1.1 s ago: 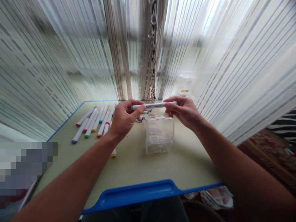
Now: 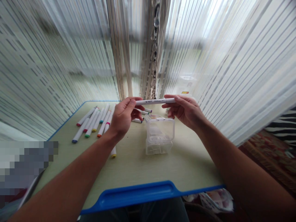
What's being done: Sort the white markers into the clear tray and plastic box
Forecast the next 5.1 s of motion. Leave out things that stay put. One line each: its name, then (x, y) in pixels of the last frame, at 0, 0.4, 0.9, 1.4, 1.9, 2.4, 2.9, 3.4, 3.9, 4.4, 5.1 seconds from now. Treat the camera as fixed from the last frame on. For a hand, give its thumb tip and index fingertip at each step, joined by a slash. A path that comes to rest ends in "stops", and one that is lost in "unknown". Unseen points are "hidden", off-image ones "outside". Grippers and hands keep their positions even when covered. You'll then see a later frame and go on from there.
white marker with teal ends: (156, 101) (156, 103) (156, 107) (155, 103) (155, 104) (155, 108) (156, 103) (156, 102) (156, 108) (156, 105) (156, 104)
left hand: (138, 99)/(142, 101) (146, 102)/(144, 104) (151, 109)/(147, 107) (139, 100)/(143, 102) (146, 104)/(145, 104) (153, 112)/(146, 109) (145, 101)/(144, 101) (139, 100)/(143, 102) (151, 110)/(145, 108) (147, 103)/(145, 104) (145, 104)/(145, 105)
right hand: (174, 96)/(165, 98) (169, 102)/(167, 101) (166, 105)/(167, 106) (171, 100)/(165, 101) (169, 102)/(165, 102) (165, 108)/(165, 105) (170, 101)/(165, 100) (173, 96)/(165, 99) (166, 107)/(166, 105) (169, 102)/(166, 102) (171, 101)/(167, 102)

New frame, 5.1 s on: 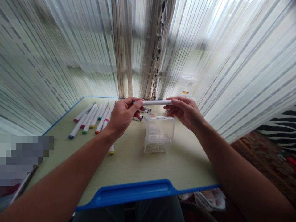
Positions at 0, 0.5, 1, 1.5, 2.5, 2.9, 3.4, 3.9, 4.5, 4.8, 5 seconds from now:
left hand: (145, 102)/(145, 102) (152, 108)/(146, 109) (139, 100)/(144, 100) (142, 101)/(143, 102) (144, 101)/(144, 103) (137, 99)/(143, 101) (150, 106)/(146, 107) (149, 102)/(145, 105) (146, 104)/(145, 103) (152, 108)/(146, 108) (151, 107)/(146, 107)
right hand: (171, 100)/(167, 101) (166, 105)/(168, 105) (172, 98)/(166, 99) (171, 99)/(166, 100) (170, 101)/(166, 101) (174, 100)/(166, 100) (167, 105)/(168, 105) (169, 101)/(166, 103) (169, 101)/(166, 101) (165, 106)/(167, 105) (165, 106)/(167, 105)

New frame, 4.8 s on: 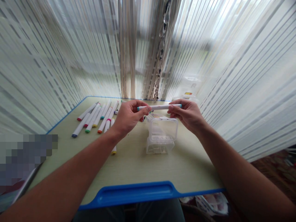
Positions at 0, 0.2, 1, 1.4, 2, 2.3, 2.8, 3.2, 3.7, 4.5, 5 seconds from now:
left hand: (156, 109)/(149, 109) (155, 107)/(149, 108) (145, 104)/(147, 104) (155, 111)/(148, 109) (147, 102)/(149, 103) (152, 104)/(149, 107) (154, 107)/(149, 109) (144, 100)/(147, 102) (153, 108)/(148, 110) (148, 105)/(148, 105) (147, 105)/(148, 106)
right hand: (169, 107)/(170, 106) (169, 107)/(170, 106) (175, 102)/(170, 102) (169, 108)/(171, 106) (175, 100)/(170, 102) (172, 103)/(170, 103) (170, 105)/(170, 106) (175, 100)/(169, 102) (169, 106)/(168, 108) (174, 101)/(168, 103) (170, 105)/(169, 106)

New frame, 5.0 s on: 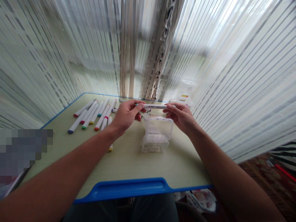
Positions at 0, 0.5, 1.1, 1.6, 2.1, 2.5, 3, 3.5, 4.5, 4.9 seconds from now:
left hand: (145, 105)/(145, 106) (144, 104)/(145, 103) (157, 112)/(154, 106) (158, 113)/(155, 105) (152, 109)/(152, 106) (147, 112)/(146, 110) (148, 113)/(145, 111) (153, 111)/(149, 106) (145, 112)/(142, 110) (149, 103)/(144, 102)
right hand: (167, 106)/(166, 107) (167, 106)/(166, 106) (163, 110)/(162, 111) (163, 111)/(162, 112) (164, 109)/(163, 110) (166, 108)/(167, 105) (164, 111)/(165, 106) (165, 112)/(164, 110) (164, 109)/(166, 107) (170, 104)/(170, 103)

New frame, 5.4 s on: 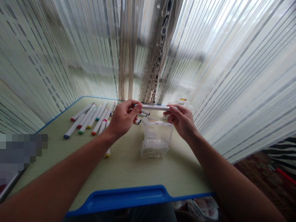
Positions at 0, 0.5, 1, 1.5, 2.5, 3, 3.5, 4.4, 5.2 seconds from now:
white marker with teal ends: (155, 107) (155, 108) (155, 109) (155, 109) (156, 108) (180, 106) (187, 155) (152, 137) (147, 137)
left hand: (147, 105)/(142, 107) (144, 109)/(142, 106) (147, 109)/(144, 109) (147, 110)/(144, 108) (142, 103)/(141, 106) (134, 96)/(140, 103) (147, 110)/(148, 113) (150, 116)/(150, 118) (150, 120)/(151, 122)
right hand: (169, 107)/(167, 108) (167, 109)/(166, 108) (167, 109)/(166, 108) (167, 110)/(167, 108) (166, 114)/(166, 107) (198, 117)/(206, 107) (207, 171)/(205, 166) (152, 141)/(152, 139) (145, 147)/(145, 137)

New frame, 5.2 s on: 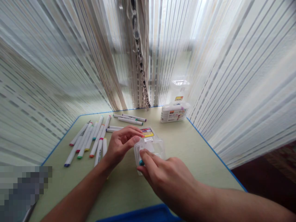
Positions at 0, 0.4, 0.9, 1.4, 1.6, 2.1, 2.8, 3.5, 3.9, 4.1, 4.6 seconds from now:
white marker with dark blue ends: (121, 129) (121, 129) (121, 129) (121, 129) (123, 131) (125, 125) (127, 125) (146, 135) (145, 128) stops
left hand: (140, 137)/(143, 138) (140, 137)/(143, 137) (133, 132)/(140, 134) (121, 131)/(128, 127) (122, 135)/(128, 133) (126, 128)/(127, 127) (130, 132)/(133, 116) (143, 144)/(139, 132) (130, 129)/(135, 125) (132, 130)/(132, 124) (133, 131)/(134, 125)
right hand: (140, 169)/(139, 156) (141, 169)/(142, 161) (144, 174)/(145, 165) (158, 114)/(158, 120) (156, 110)/(156, 117) (159, 115)/(159, 120) (169, 122)/(164, 112) (170, 136)/(170, 129) (168, 131)/(167, 123) (165, 129)/(164, 122) (165, 128)/(164, 122)

